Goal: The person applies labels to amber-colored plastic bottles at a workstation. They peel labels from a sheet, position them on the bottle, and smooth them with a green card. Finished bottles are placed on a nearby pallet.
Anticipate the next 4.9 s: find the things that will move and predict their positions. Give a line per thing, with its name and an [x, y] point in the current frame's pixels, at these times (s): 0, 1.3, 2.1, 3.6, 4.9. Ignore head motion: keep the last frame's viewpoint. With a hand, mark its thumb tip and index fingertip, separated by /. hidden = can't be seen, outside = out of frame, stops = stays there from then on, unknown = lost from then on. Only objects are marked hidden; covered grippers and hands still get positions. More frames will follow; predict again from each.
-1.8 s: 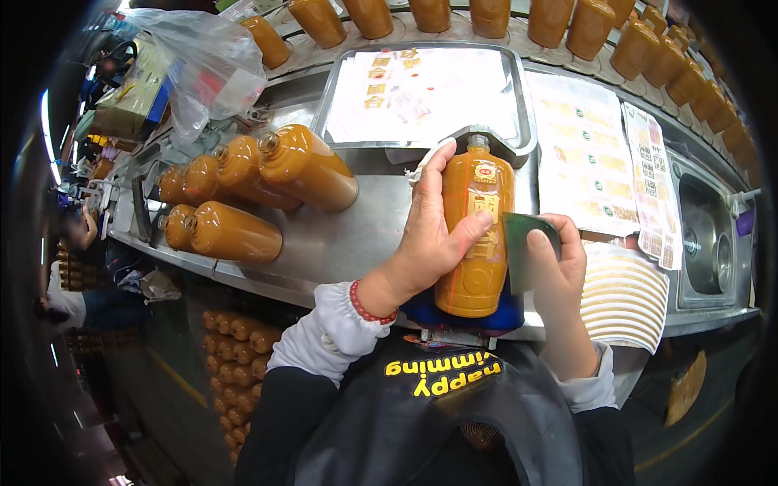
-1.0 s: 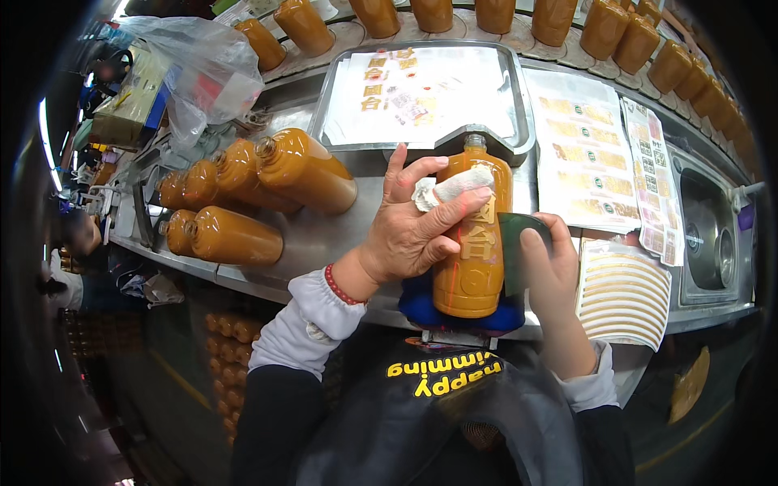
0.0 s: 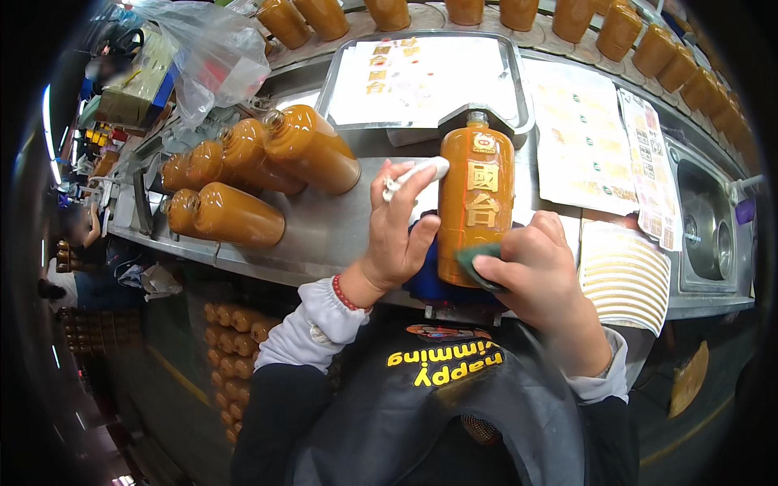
green smoothing card: [479, 262] [538, 230] [540, 231] [491, 265] [512, 209]
left hand: [444, 225]/[428, 169] [440, 243]/[453, 206] [484, 198]/[449, 140] [480, 235]/[491, 176] [471, 300]/[461, 215]
right hand: [494, 276]/[485, 261] [542, 223]/[541, 213] [545, 221]/[544, 215] [505, 277]/[500, 265] [509, 215]/[513, 198]

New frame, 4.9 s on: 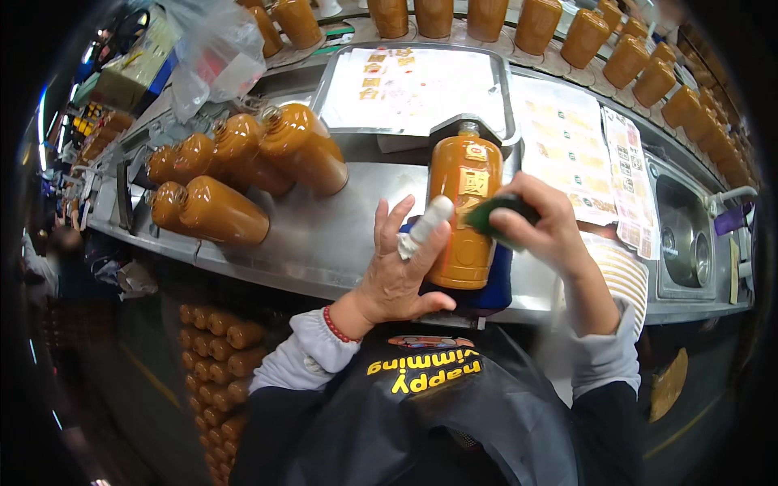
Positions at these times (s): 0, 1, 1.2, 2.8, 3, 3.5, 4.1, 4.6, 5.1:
green smoothing card: [496, 215] hidden hidden hidden [564, 245] hidden hidden hidden [528, 254]
patterned label with green emblem: hidden [571, 112] [575, 113] [580, 206] [480, 261] [475, 254] [476, 252] [475, 252] [470, 250]
left hand: [455, 303]/[446, 220] [432, 256]/[455, 219] [446, 248]/[465, 212] [514, 232]/[516, 210] [433, 255]/[426, 262] [435, 244]/[427, 246] stops
right hand: [493, 221]/[497, 204] [589, 111]/[599, 112] [600, 99]/[605, 97] [629, 213]/[631, 210] [545, 250]/[547, 250] [525, 256]/[528, 264] [523, 256]/[525, 263] [519, 256]/[522, 263] [511, 250]/[513, 250]

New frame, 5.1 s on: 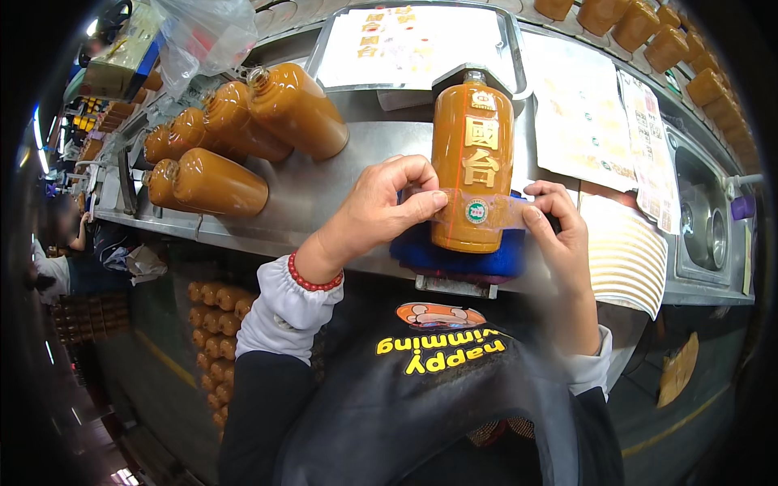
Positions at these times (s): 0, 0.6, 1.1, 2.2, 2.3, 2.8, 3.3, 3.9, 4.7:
green smoothing card: [546, 219] [529, 210] [519, 240] [530, 236] [530, 237] [519, 242] hidden hidden hidden
patterned label with green emblem: [483, 211] [475, 211] [472, 211] [470, 208] [470, 208] [470, 208] [478, 207] [486, 196] [465, 205]
left hand: [442, 199]/[429, 202] [460, 208]/[431, 156] [457, 226]/[426, 155] [447, 259]/[470, 256] [458, 255]/[483, 254] [430, 257]/[442, 240] [461, 245]/[432, 164] [482, 273]/[487, 219] [462, 248]/[435, 175]
right hand: [527, 213]/[529, 213] [497, 215]/[515, 193] [519, 233]/[520, 209] [539, 223]/[533, 210] [540, 224]/[535, 211] [525, 230]/[522, 216] [505, 248]/[498, 211] [503, 247]/[498, 208] [500, 250]/[492, 207]

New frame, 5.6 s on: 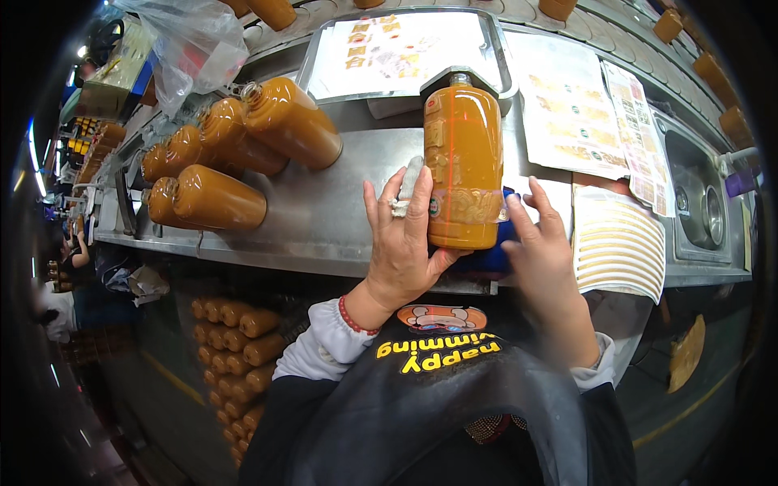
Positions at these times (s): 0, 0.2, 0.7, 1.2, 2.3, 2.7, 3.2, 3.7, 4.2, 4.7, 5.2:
amber bottle with gold lettering: [463, 163] [461, 163] [462, 163] [461, 163] [461, 163] [461, 162] [464, 162] [465, 159] [466, 163] [458, 162] [446, 161]
green smoothing card: hidden [512, 215] [515, 222] [482, 223] [499, 166] [502, 190] [505, 216] [484, 209] [498, 209] hidden hidden
left hand: [472, 252]/[425, 172] [468, 251]/[419, 171] [452, 247]/[423, 183] [459, 250]/[433, 167] [453, 243]/[418, 155] [452, 242]/[417, 154] [454, 242]/[421, 161] [459, 236]/[433, 167] [460, 241]/[429, 168] [454, 248]/[423, 179] [443, 240]/[410, 182]
right hand: [509, 244]/[505, 199] [515, 205]/[519, 183] [520, 205]/[517, 203] [499, 238]/[501, 225] [517, 180]/[509, 161] [498, 241]/[494, 214] [509, 197]/[508, 191] [488, 186]/[495, 174] [497, 182]/[508, 176] [622, 220]/[606, 203] [605, 291]/[609, 281]

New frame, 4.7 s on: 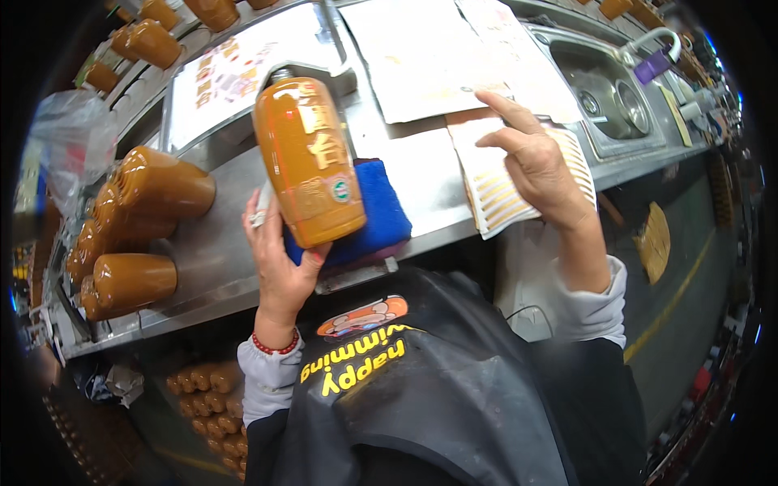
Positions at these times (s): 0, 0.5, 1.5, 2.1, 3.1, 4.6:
patterned label with green emblem: [331, 192] [314, 196] [311, 194] [314, 194] [327, 193] [325, 195]
thin gold label strip: [529, 213] [522, 211] [516, 215] [520, 218] [344, 241] [339, 232]
left hand: [334, 243]/[286, 187] [322, 239]/[276, 196] [315, 238]/[279, 202] [319, 237]/[278, 198] [326, 245]/[316, 240] [311, 230]/[284, 190]
right hand: [511, 142]/[484, 132] [528, 220]/[527, 210] [517, 223]/[519, 213] [524, 221]/[529, 215] [374, 234]/[375, 224] [369, 217]/[383, 212]

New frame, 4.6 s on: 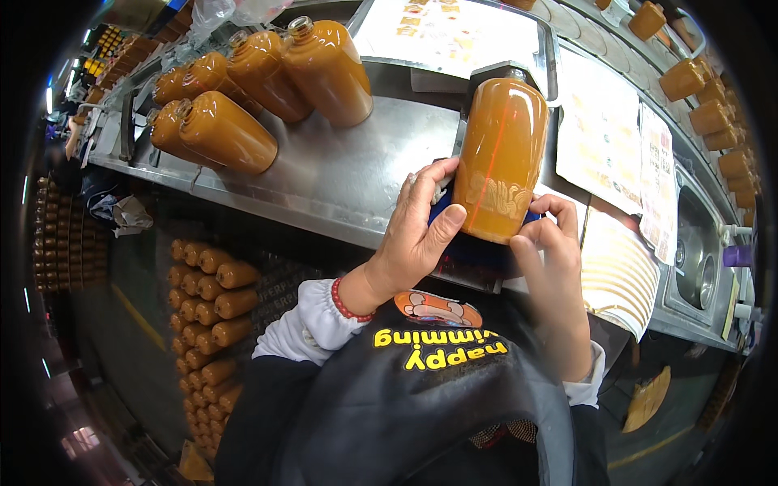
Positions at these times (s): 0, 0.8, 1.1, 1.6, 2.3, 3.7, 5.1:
thin gold label strip: [491, 236] [496, 237] [499, 239] [510, 236] [492, 236] [510, 237] [505, 240]
left hand: [469, 217]/[453, 164] [481, 228]/[451, 162] [482, 227]/[453, 161] [472, 256]/[491, 256] [478, 224]/[452, 168] [480, 251]/[506, 254] [450, 245]/[466, 258]
right hand: [511, 238]/[523, 242] [510, 239]/[522, 245] [512, 241]/[522, 243] [506, 237]/[523, 242] [505, 237]/[522, 242] [517, 234]/[520, 245] [524, 251]/[532, 253]

